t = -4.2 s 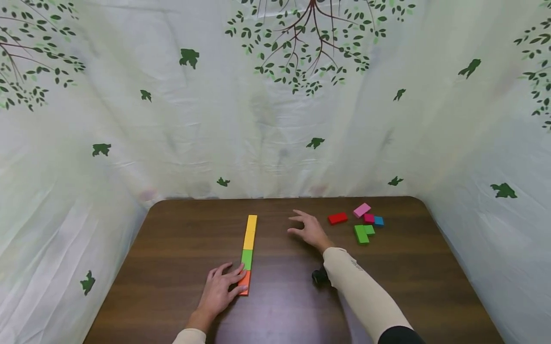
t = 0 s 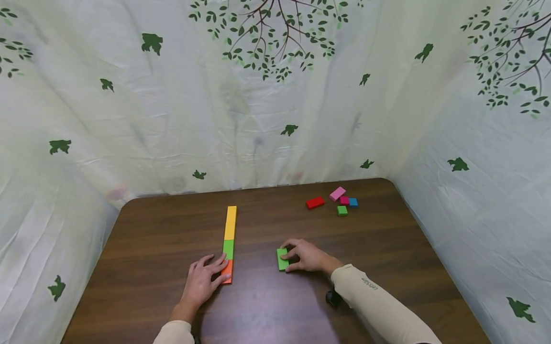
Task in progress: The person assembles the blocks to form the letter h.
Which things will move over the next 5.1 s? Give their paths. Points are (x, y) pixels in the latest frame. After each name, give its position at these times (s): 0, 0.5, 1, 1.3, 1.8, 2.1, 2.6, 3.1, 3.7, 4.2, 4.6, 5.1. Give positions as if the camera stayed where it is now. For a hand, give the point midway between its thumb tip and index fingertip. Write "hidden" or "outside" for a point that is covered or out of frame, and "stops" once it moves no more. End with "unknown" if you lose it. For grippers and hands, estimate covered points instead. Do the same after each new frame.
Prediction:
red rectangular block: (315, 203) (315, 203) (315, 203) (315, 203) (315, 203) (315, 203) (315, 203) (315, 203) (315, 203) (315, 202) (310, 205) (303, 212)

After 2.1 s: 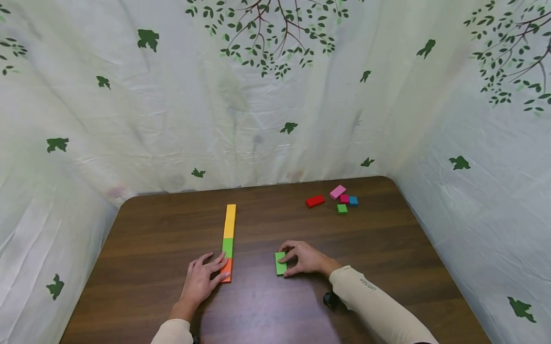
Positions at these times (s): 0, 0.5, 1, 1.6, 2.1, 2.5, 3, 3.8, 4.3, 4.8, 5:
red rectangular block: (315, 201) (315, 201) (315, 201) (315, 201) (315, 200) (310, 204) (302, 211) (288, 227) (284, 231) (282, 234) (281, 235)

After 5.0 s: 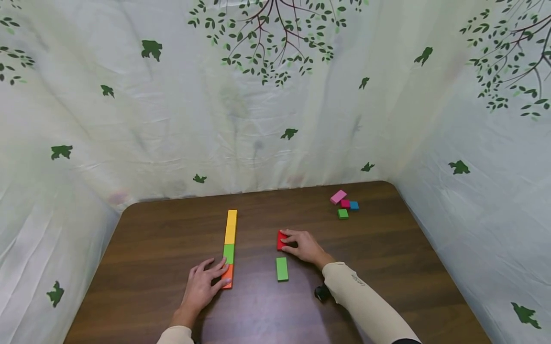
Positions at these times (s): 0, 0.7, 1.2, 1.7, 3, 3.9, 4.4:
pink rectangular block: (338, 196) (338, 196) (338, 196) (338, 196) (338, 196) (340, 195) (327, 199)
right hand: (274, 244) (272, 250) (271, 255) (271, 255) (272, 253) (317, 204) (312, 209)

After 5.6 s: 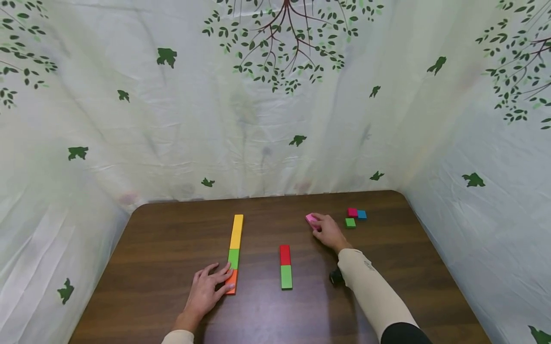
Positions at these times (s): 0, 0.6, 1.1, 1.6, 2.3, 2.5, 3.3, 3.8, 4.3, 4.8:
pink rectangular block: (313, 221) (305, 222) (296, 223) (286, 225) (275, 226) (273, 227) (254, 234) (250, 234) stops
right hand: (303, 226) (296, 226) (288, 227) (278, 229) (266, 230) (265, 230) (247, 237) (244, 238) stops

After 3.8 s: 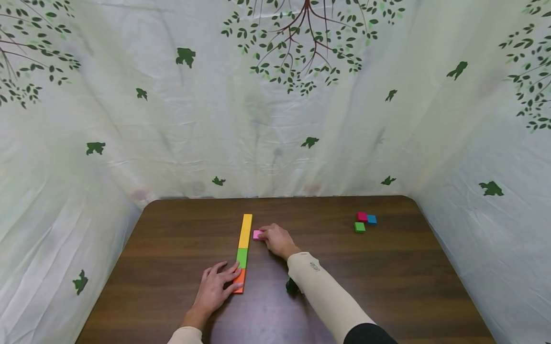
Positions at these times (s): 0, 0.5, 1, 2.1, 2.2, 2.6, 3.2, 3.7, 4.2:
right hand: (253, 237) (250, 237) (250, 238) (249, 238) (249, 238) (249, 238) (270, 225) (328, 219) (347, 226)

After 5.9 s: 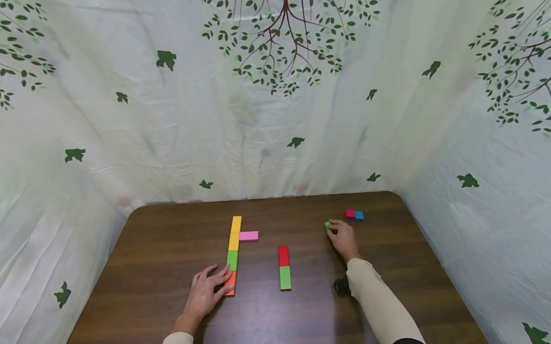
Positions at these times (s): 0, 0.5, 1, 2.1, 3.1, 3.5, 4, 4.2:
small green square block: (329, 225) (322, 226) (317, 227) (295, 228) (275, 230) (270, 232) (265, 235) (264, 235)
right hand: (319, 228) (312, 229) (307, 231) (286, 232) (267, 235) (262, 237) (257, 239) (256, 239)

